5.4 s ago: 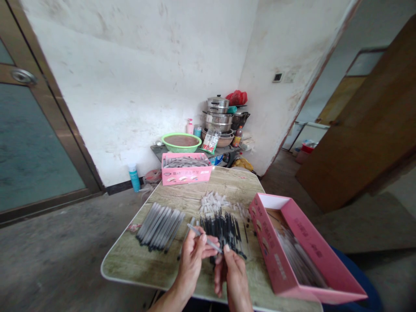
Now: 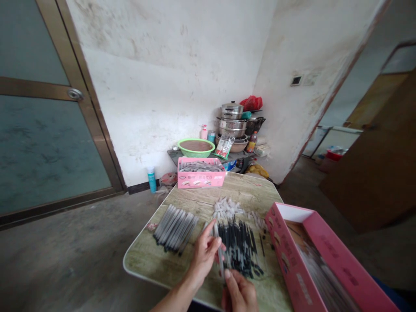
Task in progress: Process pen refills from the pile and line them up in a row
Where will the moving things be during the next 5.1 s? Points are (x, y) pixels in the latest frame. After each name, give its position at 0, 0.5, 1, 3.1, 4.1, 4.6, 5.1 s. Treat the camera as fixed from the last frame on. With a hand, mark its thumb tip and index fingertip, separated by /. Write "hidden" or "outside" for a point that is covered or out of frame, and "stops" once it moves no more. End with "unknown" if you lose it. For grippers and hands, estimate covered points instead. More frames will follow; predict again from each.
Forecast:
translucent gray pen barrel: (219, 253) (199, 242) (197, 248) hidden hidden hidden hidden
translucent gray pen barrel: hidden hidden hidden (313, 240) (240, 261) (236, 260) (242, 261)
left hand: (218, 233)/(213, 219) (198, 229)/(202, 218) (204, 232)/(209, 226) (207, 231)/(214, 226) (217, 228)/(219, 226) (222, 234)/(225, 230) (211, 231)/(212, 230)

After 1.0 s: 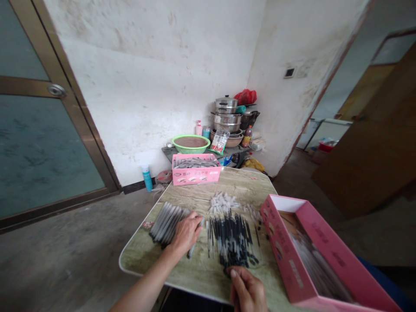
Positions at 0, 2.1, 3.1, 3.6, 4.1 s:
translucent gray pen barrel: hidden (304, 228) (235, 252) (231, 253) (237, 253)
left hand: (200, 227)/(205, 221) (203, 226)/(210, 221) (213, 223)/(215, 220) (217, 228)/(220, 224) (207, 226)/(208, 225)
right hand: (235, 269)/(227, 278) (303, 242)/(305, 235) (235, 259)/(233, 258) (232, 260)/(230, 262) (239, 258)/(237, 261)

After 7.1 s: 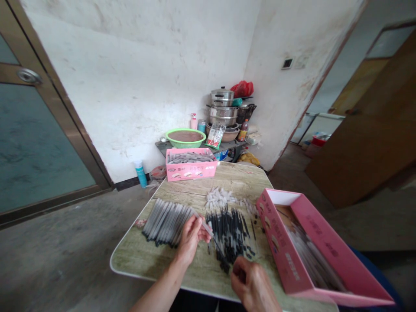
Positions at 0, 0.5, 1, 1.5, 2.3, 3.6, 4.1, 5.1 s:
thin black pen refill: (222, 250) (218, 248) (214, 242) hidden hidden hidden hidden hidden
left hand: (202, 219)/(204, 221) (201, 219)/(202, 222) (208, 224)/(209, 229) (206, 223)/(208, 227) (206, 223)/(207, 225) (211, 228)/(212, 228) stops
right hand: (236, 274)/(236, 281) (236, 267)/(233, 273) (228, 258)/(226, 263) (221, 253)/(223, 262) (259, 255)/(254, 256) (223, 248)/(221, 250) (222, 241)/(219, 250) (224, 240)/(218, 251)

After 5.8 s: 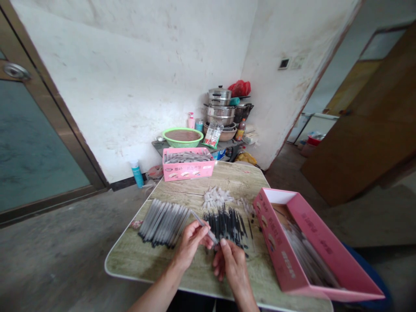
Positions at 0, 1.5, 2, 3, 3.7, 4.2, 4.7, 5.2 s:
translucent gray pen barrel: (205, 229) (236, 231) (235, 233) (218, 240) (214, 241) (217, 244) (192, 227) (181, 227)
right hand: (221, 240)/(216, 252) (244, 250)/(236, 256) (246, 253)/(237, 258) (231, 264)/(225, 260) (223, 270)/(220, 262) (225, 265)/(216, 272) (223, 261)/(217, 263) (234, 259)/(229, 259)

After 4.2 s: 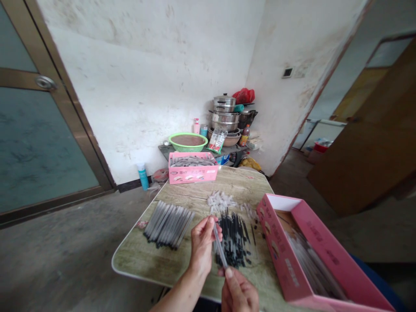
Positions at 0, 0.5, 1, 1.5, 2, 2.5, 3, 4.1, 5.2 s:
translucent gray pen barrel: (220, 246) (195, 229) (184, 229) hidden hidden hidden hidden hidden hidden
left hand: (213, 218)/(218, 219) (199, 217)/(197, 204) (188, 220)/(193, 212) (201, 206)/(206, 205) (208, 226)/(212, 219) (205, 226)/(210, 219) (204, 226)/(209, 219) (205, 226)/(210, 220) (211, 230)/(213, 233)
right hand: (227, 268)/(218, 275) (225, 264)/(219, 266) (236, 263)/(231, 263) (254, 262)/(248, 265) (257, 258)/(253, 254) (253, 246)/(250, 245) (269, 241)/(268, 240) (308, 251)/(306, 255) (257, 246)/(256, 248)

